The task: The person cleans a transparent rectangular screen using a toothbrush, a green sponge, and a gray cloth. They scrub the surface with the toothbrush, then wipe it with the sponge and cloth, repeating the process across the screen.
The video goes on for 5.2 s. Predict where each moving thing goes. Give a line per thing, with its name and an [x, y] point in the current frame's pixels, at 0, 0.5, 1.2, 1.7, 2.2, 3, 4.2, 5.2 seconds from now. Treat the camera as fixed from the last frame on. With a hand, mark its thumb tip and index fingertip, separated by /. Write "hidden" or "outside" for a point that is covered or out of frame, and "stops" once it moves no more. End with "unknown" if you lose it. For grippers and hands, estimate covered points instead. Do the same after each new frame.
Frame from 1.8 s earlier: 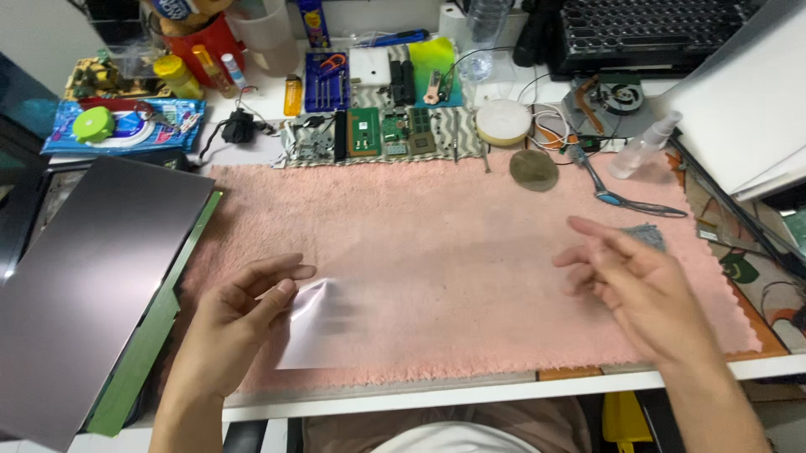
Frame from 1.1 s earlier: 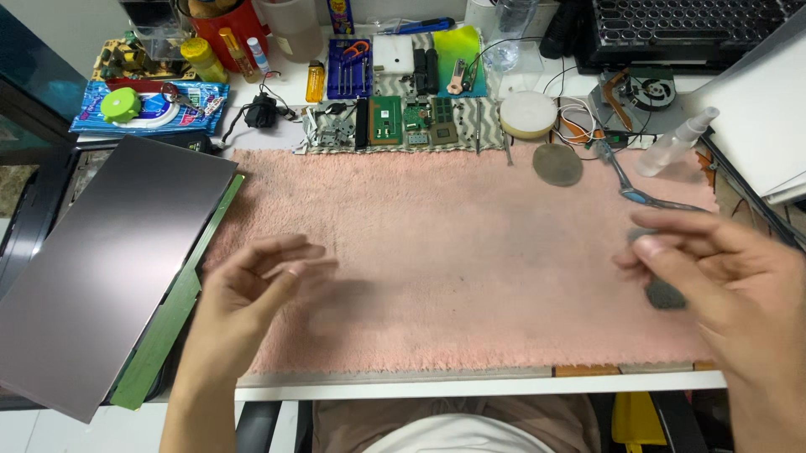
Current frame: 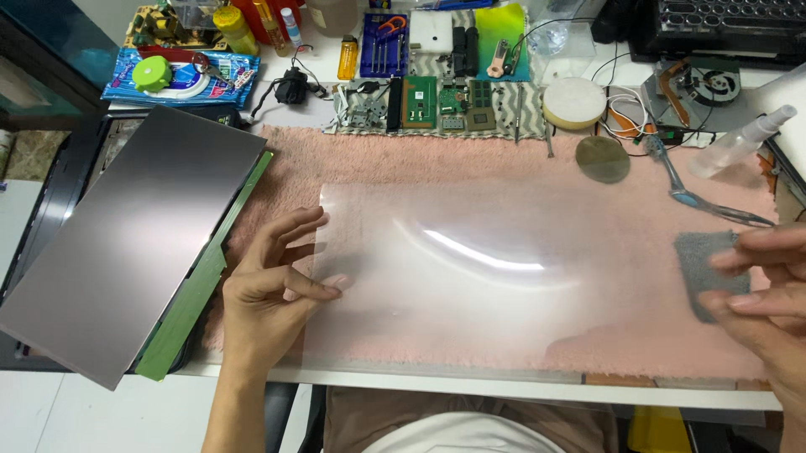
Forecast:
transparent rectangular screen sheet: [529, 283] [509, 279] [497, 258] [498, 258] [494, 267] [483, 271] [495, 252] [493, 243]
small clear spray bottle: [739, 143] [739, 143] [739, 143] [739, 143] [739, 143] [739, 143] [739, 143] [771, 142]
left hand: [345, 284]/[339, 295] [324, 268]/[322, 249] [356, 255]/[360, 234] [365, 247]/[379, 265] [351, 272]/[372, 278] [344, 281]/[365, 269] [322, 242]/[344, 244] [327, 224]/[337, 216]
right hand: [708, 306]/[730, 296] [691, 243]/[700, 220] [632, 133]/[627, 115] [344, 263]/[345, 192] [507, 242]/[516, 183] [370, 278]/[390, 221] [657, 236]/[667, 223] [775, 127]/outside

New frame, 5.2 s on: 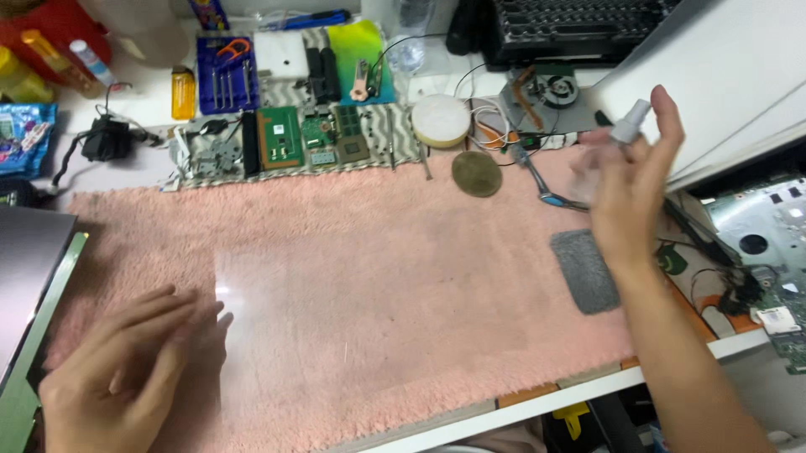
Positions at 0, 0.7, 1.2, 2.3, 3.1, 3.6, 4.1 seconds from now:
small clear spray bottle: [607, 154] [545, 276] [417, 294] [589, 137] [551, 155] [519, 170] [519, 170]
blue and gray toothbrush: [554, 199] [554, 199] [554, 199] [554, 199] [467, 288] [396, 360] [327, 252]
left hand: [181, 324]/[194, 311] [58, 334]/[69, 311] outside [242, 369]/[248, 306] [164, 320]/[154, 383] [294, 391]/[304, 369] [194, 327]/[198, 304]
right hand: [607, 142]/[655, 92] [544, 275]/[524, 250] [425, 286]/[400, 264] [587, 139]/[616, 107] unknown

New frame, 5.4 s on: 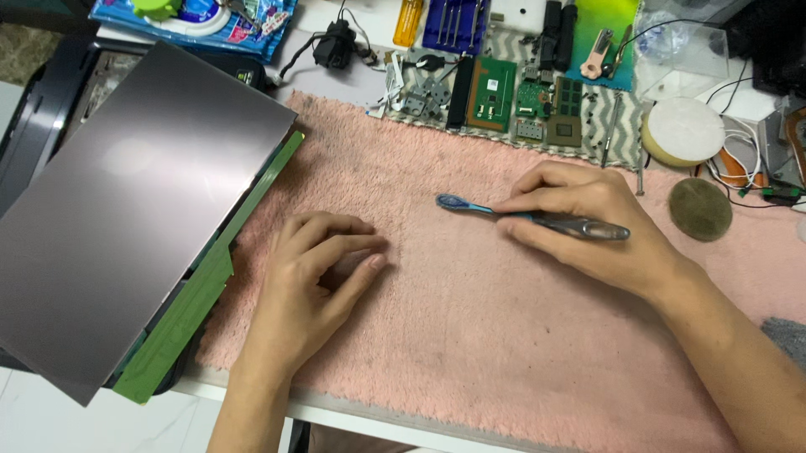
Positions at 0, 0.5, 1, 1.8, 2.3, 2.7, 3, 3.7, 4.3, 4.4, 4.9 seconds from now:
blue and gray toothbrush: [531, 216] [534, 382] [565, 207] [597, 353] [602, 257] [630, 416] [632, 276] [657, 267] [627, 439] [624, 426] [632, 265]
left hand: [383, 261]/[386, 245] [406, 289]/[394, 250] [404, 291]/[394, 252] [413, 297]/[395, 249] [408, 299]/[391, 248] [408, 297]/[390, 246] [404, 299]/[390, 246] [368, 296]/[364, 251] [362, 288]/[356, 251] [361, 291]/[356, 252] [358, 294]/[352, 254]
right hand: [502, 229]/[487, 211] [498, 386]/[482, 375] [528, 217]/[520, 198] [560, 367]/[548, 375] [559, 265]/[554, 255] [581, 413]/[561, 410] [595, 288]/[588, 281] [600, 263]/[594, 239] [583, 423]/[551, 412] [578, 423]/[559, 405] [594, 268]/[580, 250]

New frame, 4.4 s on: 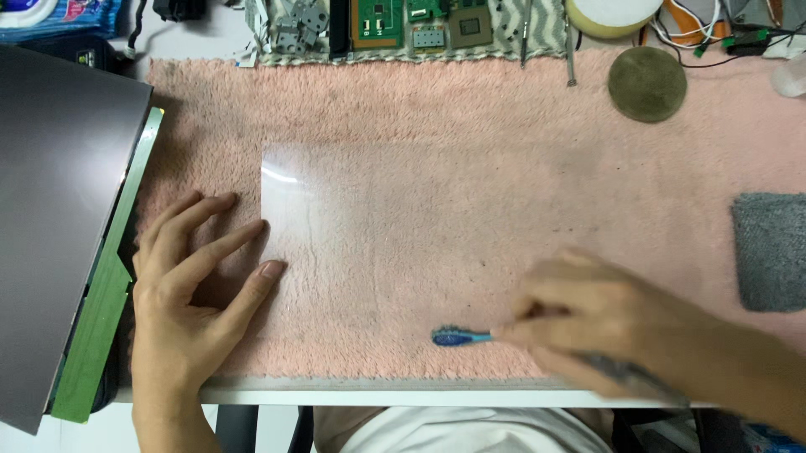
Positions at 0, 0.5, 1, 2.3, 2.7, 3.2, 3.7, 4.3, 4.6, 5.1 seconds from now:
blue and gray toothbrush: [560, 350] [562, 170] [597, 339] [616, 142] [660, 324] [668, 146] [687, 311] [685, 140] [642, 204] [381, 206]
left hand: [278, 265]/[261, 226] [277, 269]/[258, 228] [277, 267]/[261, 228] [277, 272]/[261, 230] [274, 271]/[256, 233] [273, 276]/[255, 230] [274, 267]/[254, 221] [274, 277]/[255, 229] [311, 286]/[292, 224] [285, 255]/[283, 226]
right hand: [517, 354]/[497, 340] [529, 183]/[512, 166] [565, 343]/[520, 335] [584, 154]/[575, 132] [615, 337]/[595, 313] [627, 158]/[625, 133] [658, 330]/[645, 324] [644, 147]/[644, 130] [579, 202]/[578, 159] [355, 201]/[331, 182]

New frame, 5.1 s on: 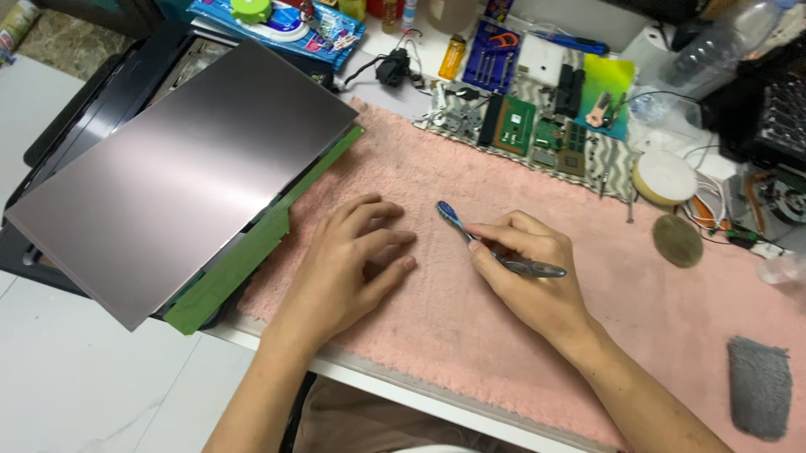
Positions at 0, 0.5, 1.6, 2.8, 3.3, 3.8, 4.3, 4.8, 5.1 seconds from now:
blue and gray toothbrush: [495, 254] [496, 246] [505, 303] [509, 343] [483, 371] [515, 390] [551, 365] [534, 328] [540, 330]
left hand: [412, 263]/[415, 241] [413, 260]/[412, 240] [395, 233]/[387, 246] [393, 244]/[372, 245] [375, 226]/[385, 222] [379, 233]/[386, 208] [391, 250]/[392, 213] [407, 247]/[414, 229] [406, 251]/[410, 234]
right hand: [475, 244]/[463, 224] [465, 236]/[461, 219] [473, 290]/[464, 281] [476, 336]/[462, 321] [446, 361]/[435, 353] [472, 385]/[460, 372] [510, 370]/[497, 354] [491, 316]/[482, 309] [504, 331]/[488, 313]

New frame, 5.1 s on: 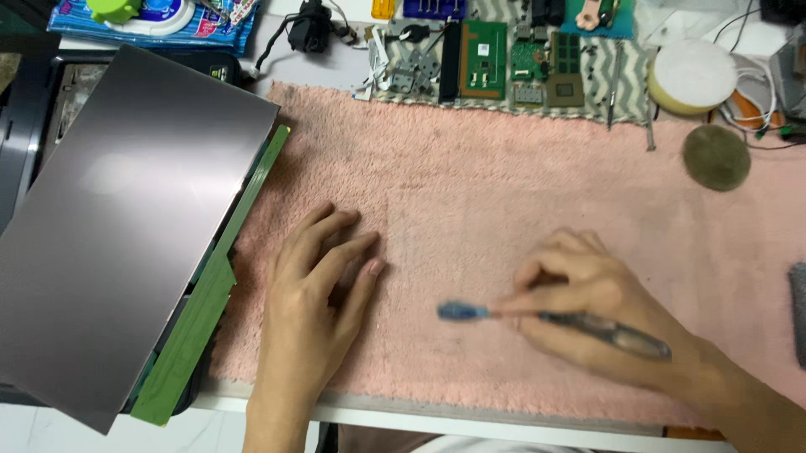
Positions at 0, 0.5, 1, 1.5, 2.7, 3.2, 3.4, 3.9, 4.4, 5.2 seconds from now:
blue and gray toothbrush: [552, 318] [533, 273] [517, 278] [539, 252] [592, 256] [555, 278] [569, 310] [581, 307] [557, 340] [571, 374]
left hand: [377, 264]/[377, 241] [393, 279]/[380, 242] [397, 287]/[380, 237] stops
right hand: [511, 325]/[488, 311] [491, 274]/[474, 260] [475, 275]/[458, 265] [497, 261]/[485, 246] [545, 262]/[541, 235] [512, 279]/[507, 254] [530, 312]/[517, 291] [535, 301]/[523, 277] [517, 335]/[503, 319] [526, 370]/[507, 355]

